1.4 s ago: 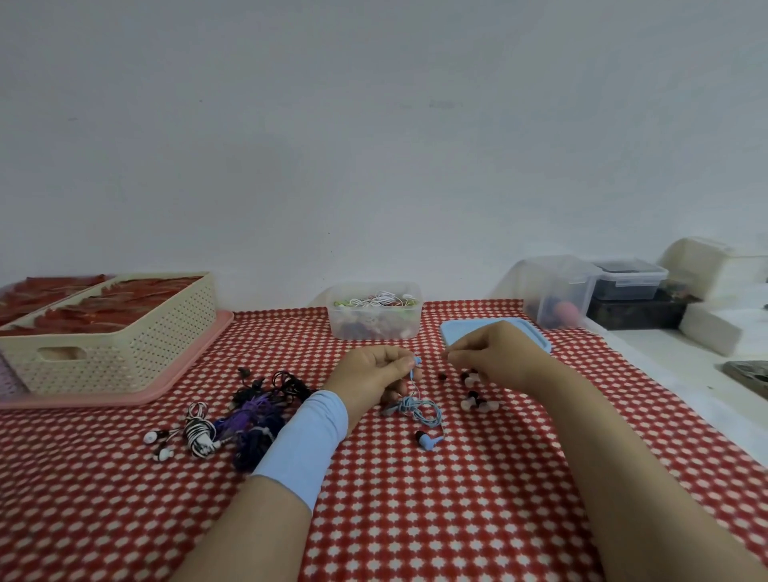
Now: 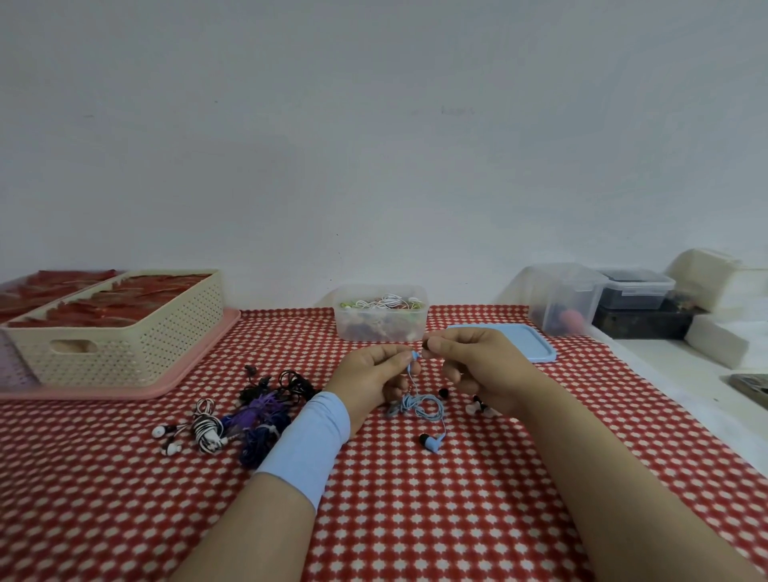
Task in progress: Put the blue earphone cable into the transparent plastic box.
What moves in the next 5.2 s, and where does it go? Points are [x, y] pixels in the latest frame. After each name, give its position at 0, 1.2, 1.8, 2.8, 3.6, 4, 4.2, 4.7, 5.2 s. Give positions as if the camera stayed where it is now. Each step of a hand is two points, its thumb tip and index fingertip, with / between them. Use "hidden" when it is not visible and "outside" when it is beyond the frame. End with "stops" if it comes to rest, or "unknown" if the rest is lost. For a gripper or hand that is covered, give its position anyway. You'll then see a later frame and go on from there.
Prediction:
small black ear tip: [426, 344] [420, 357] [415, 350] [418, 350] [418, 351] [420, 353] [419, 360] [418, 354] [418, 351]
right hand: [429, 344]/[421, 344] [421, 355]/[411, 359] [420, 348]/[412, 353] [421, 356]/[412, 348] [419, 351]/[413, 346] [424, 354]/[414, 352] [421, 361]/[411, 361] [420, 354]/[417, 351] [423, 355]/[417, 349]

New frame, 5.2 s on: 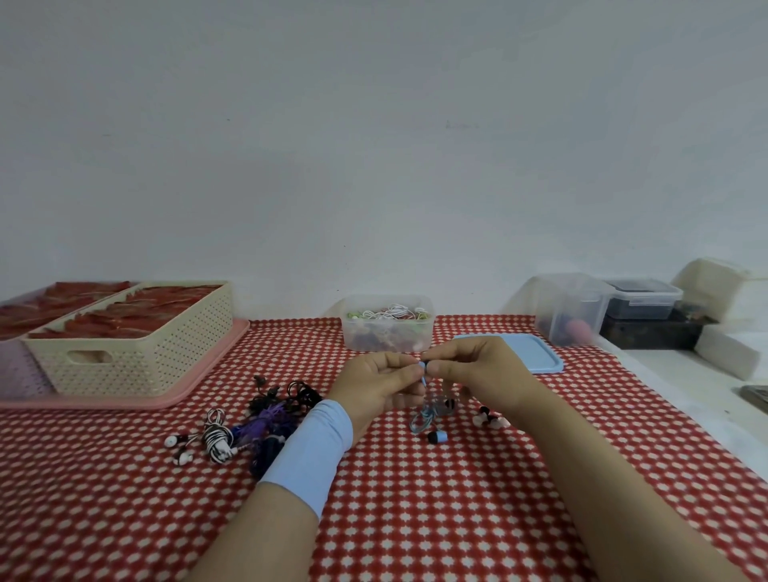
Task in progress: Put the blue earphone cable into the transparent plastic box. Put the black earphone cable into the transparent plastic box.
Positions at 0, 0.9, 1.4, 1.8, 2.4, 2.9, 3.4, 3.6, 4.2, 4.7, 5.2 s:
light blue earphone cable: [428, 415] [414, 414] [409, 412] [400, 387] [372, 293] [378, 313] stops
black earphone cable: [305, 395] [305, 395] [305, 395] [305, 395] [305, 395] [305, 395] [312, 405] [307, 373] [317, 315] [433, 378] [424, 378]
small black ear tip: [425, 362] [403, 359] [399, 360] [381, 358] hidden hidden hidden hidden hidden hidden hidden
small black ear tip: [451, 403] [451, 403] [451, 403] [451, 403] [451, 403] [451, 403] [451, 403] [451, 403] [451, 403] [451, 403] [438, 383]
left hand: [420, 370]/[424, 367] [408, 372]/[408, 358] [402, 373]/[401, 361] [381, 361]/[385, 349] [355, 297]/[358, 290] [341, 308]/[345, 300] [300, 370]/[307, 359] [302, 373]/[308, 361] [324, 333]/[329, 333] [405, 390]/[405, 374] [420, 408]/[429, 397]
right hand: [429, 366]/[423, 360] [428, 402]/[428, 402] [417, 404]/[414, 393] [393, 396]/[397, 391] [379, 304]/[370, 280] [376, 297]/[366, 297] [307, 406]/[317, 406] [321, 378]/[318, 374] [350, 319]/[341, 322] [431, 367]/[431, 369] [446, 401]/[437, 400]

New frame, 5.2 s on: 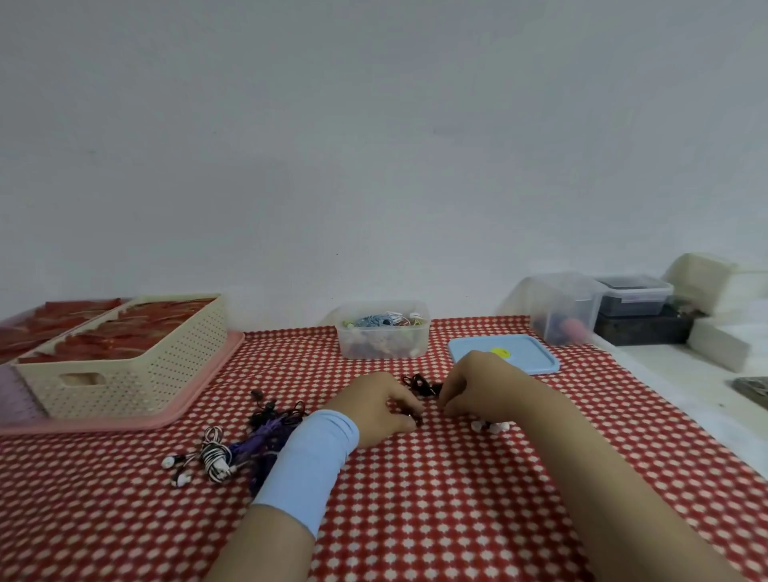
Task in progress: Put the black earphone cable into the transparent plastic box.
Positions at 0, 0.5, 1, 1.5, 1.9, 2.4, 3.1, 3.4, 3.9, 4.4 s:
black earphone cable: [421, 386] [423, 395] [429, 410] [423, 414] [424, 417] [424, 423] [431, 423] [428, 435] [426, 435] [418, 436]
small black ear tip: [436, 390] [422, 369] [418, 371] [417, 368] [417, 368] [413, 372] [411, 375] stops
left hand: [419, 415]/[428, 404] [396, 366]/[412, 366] [408, 373]/[423, 370] [407, 366]/[420, 369] [407, 368]/[424, 371] [404, 368]/[420, 372] [405, 372]/[417, 382] [409, 373]/[414, 369] [405, 373]/[412, 377] [408, 374]/[421, 383]
right hand: [444, 407]/[435, 406] [425, 371]/[418, 370] [422, 374]/[410, 371] [420, 372]/[406, 366] [418, 371]/[410, 371] [419, 371]/[412, 370] [418, 376]/[409, 374] [413, 375]/[407, 365] [416, 383]/[402, 367] [420, 375]/[412, 380]

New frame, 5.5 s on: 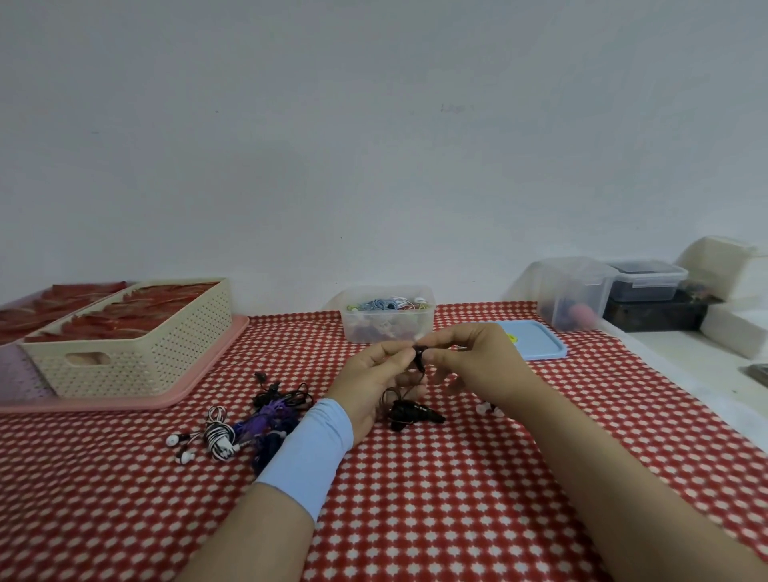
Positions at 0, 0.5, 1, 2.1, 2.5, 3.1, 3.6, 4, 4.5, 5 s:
small black ear tip: [420, 350] [417, 351] [421, 355] [404, 362] hidden hidden hidden hidden hidden hidden
small black ear tip: hidden [487, 399] hidden hidden hidden [425, 367] [422, 348] [414, 354] stops
left hand: [414, 354]/[422, 349] [412, 359]/[416, 348] [414, 359]/[425, 352] [405, 367]/[408, 355] [386, 365]/[387, 360] [405, 396]/[413, 391] [397, 347]/[416, 345] [405, 354]/[416, 346] [404, 355]/[416, 354] [410, 362]/[421, 357]
right hand: [425, 356]/[419, 348] [424, 345]/[417, 347] [422, 356]/[420, 356] [480, 398]/[470, 398] [433, 374]/[432, 376] [424, 369]/[422, 370] [423, 348]/[416, 346] [421, 353]/[407, 350] stops

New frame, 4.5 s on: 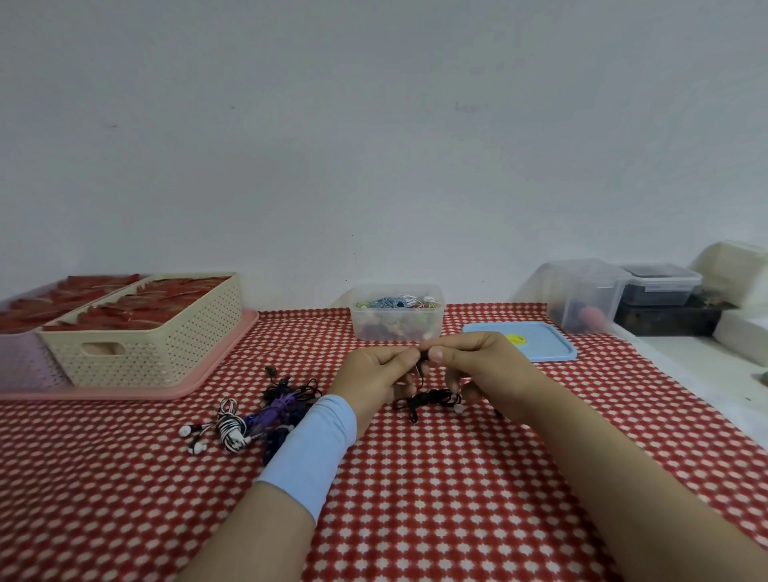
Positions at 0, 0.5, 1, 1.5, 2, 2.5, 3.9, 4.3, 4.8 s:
black earphone cable: [427, 400] [428, 400] [428, 400] [430, 400] [431, 400] [433, 402] [403, 385] [388, 275] [372, 293]
small black ear tip: [425, 354] [427, 357] [426, 351] [425, 358] [427, 350] [424, 354] [396, 365] hidden hidden
left hand: [415, 353]/[426, 352] [421, 360]/[431, 355] [417, 352]/[424, 351] [420, 359]/[424, 357] [417, 348]/[424, 353] [418, 354]/[425, 357] [391, 361]/[393, 358] [376, 273]/[375, 271] [355, 284]/[359, 289]
right hand: [430, 353]/[417, 348] [429, 354]/[418, 351] [430, 354]/[422, 344] [430, 360]/[424, 353] [427, 358]/[421, 340] [427, 357]/[421, 349] [416, 382]/[407, 380] [403, 272]/[398, 272] [383, 284]/[381, 280]

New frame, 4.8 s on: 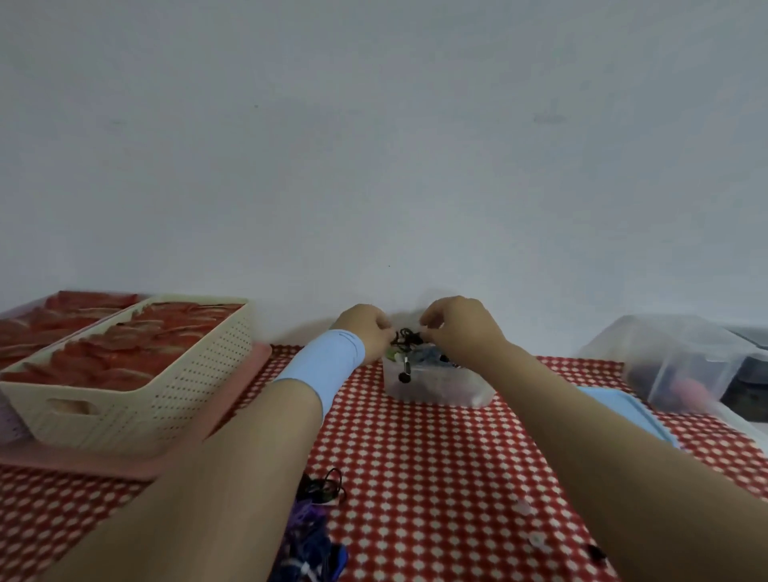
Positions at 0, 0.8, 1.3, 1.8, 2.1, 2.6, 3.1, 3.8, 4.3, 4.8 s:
black earphone cable: [320, 487] [320, 487] [320, 487] [281, 491] [335, 449] [510, 444] [468, 509] [468, 504] [459, 518] [468, 526]
small black ear tip: [581, 477] [581, 477] [581, 477] [581, 477] [581, 477] [581, 477] [549, 459] [503, 433] [496, 442] [500, 442]
left hand: [390, 329]/[394, 333] [395, 346]/[400, 337] [386, 335]/[396, 329] [273, 474]/[290, 460] [318, 441]/[335, 409] [511, 457]/[519, 432] [468, 435]/[494, 452] [476, 433]/[492, 423] [460, 429]/[481, 424] [479, 438]/[495, 426]
right hand: [424, 330]/[421, 323] [424, 338]/[398, 338] [405, 318]/[395, 318] [308, 490]/[307, 481] [343, 424]/[339, 431] [571, 419]/[555, 420] [577, 478]/[569, 459] [512, 433]/[506, 443] [501, 444]/[494, 432] [503, 441]/[496, 438]

